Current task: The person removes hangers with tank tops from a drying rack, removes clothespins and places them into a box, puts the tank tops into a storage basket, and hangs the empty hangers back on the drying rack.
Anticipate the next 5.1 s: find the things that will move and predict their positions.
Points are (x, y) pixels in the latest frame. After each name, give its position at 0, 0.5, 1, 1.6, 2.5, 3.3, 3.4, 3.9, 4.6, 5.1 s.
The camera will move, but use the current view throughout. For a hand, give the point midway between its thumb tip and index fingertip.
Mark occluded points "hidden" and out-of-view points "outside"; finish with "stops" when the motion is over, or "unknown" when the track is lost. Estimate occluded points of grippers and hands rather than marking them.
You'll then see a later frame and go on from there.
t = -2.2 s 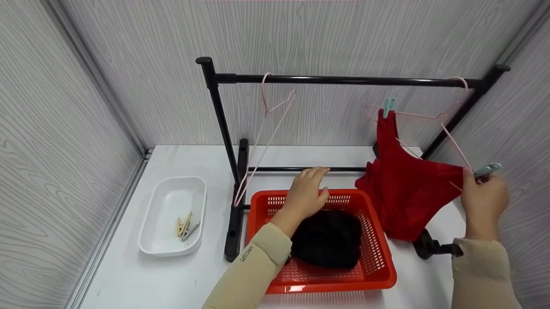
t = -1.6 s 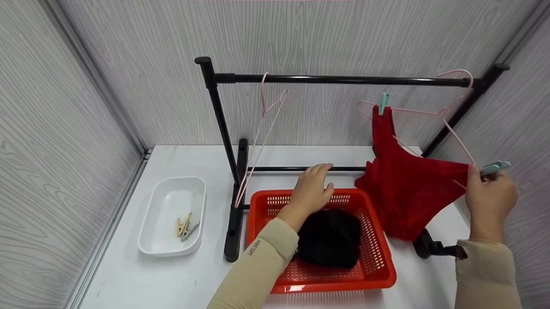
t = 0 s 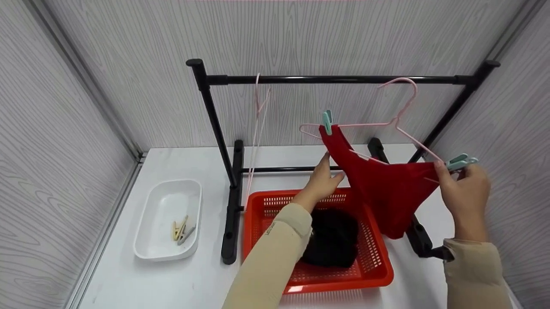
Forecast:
red tank top: (386, 183) (382, 182) (382, 182) (376, 180) (368, 178) (363, 181) (364, 182) (368, 181) (365, 183) (364, 192)
left hand: (333, 156) (347, 164) (346, 168) (338, 157) (334, 165) (337, 196) (336, 195) (334, 177) (334, 181) (346, 195)

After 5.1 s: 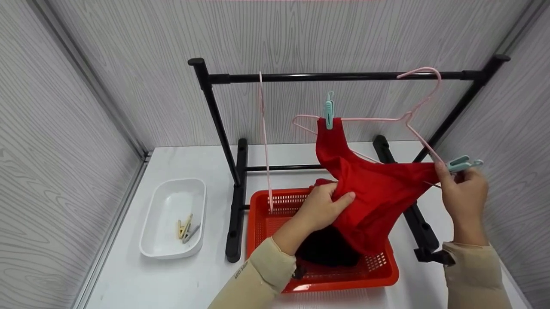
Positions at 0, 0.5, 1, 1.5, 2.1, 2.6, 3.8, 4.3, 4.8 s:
red tank top: (368, 191) (367, 198) (365, 195) (361, 189) (355, 182) stops
orange-red plastic basket: (321, 239) (321, 239) (321, 239) (318, 244) (310, 254) (310, 254) (311, 248) (309, 241) (310, 241)
left hand: (350, 194) (346, 230) (329, 204) (318, 177) (319, 168) (317, 190) (313, 195) (309, 190) (310, 181)
right hand: (438, 167) (436, 166) (436, 164) (432, 163) (431, 162) (431, 164) (429, 164) (426, 163) (431, 164)

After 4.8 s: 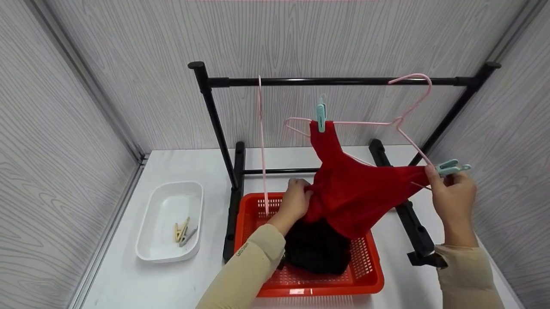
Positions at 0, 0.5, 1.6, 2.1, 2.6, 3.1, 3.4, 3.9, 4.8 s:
red tank top: (353, 188) (355, 183) (349, 198) (344, 205) (340, 210) (339, 213) stops
pink wire hanger: (394, 130) (401, 127) (391, 134) (376, 143) (370, 150) (365, 155) (365, 156) (364, 157) (363, 160)
teal clothespin: (321, 117) (327, 112) (315, 121) (303, 136) (299, 144) (297, 147) (297, 148) (293, 152) (272, 149)
teal clothespin: (451, 168) (458, 167) (449, 169) (435, 171) (430, 175) (425, 178) (425, 179) stops
left hand: (307, 184) (306, 167) (312, 205) (310, 180) (293, 143) (299, 148) (299, 151) (297, 154) (274, 150)
right hand: (426, 167) (431, 165) (422, 167) (412, 170) (408, 174) (404, 178) stops

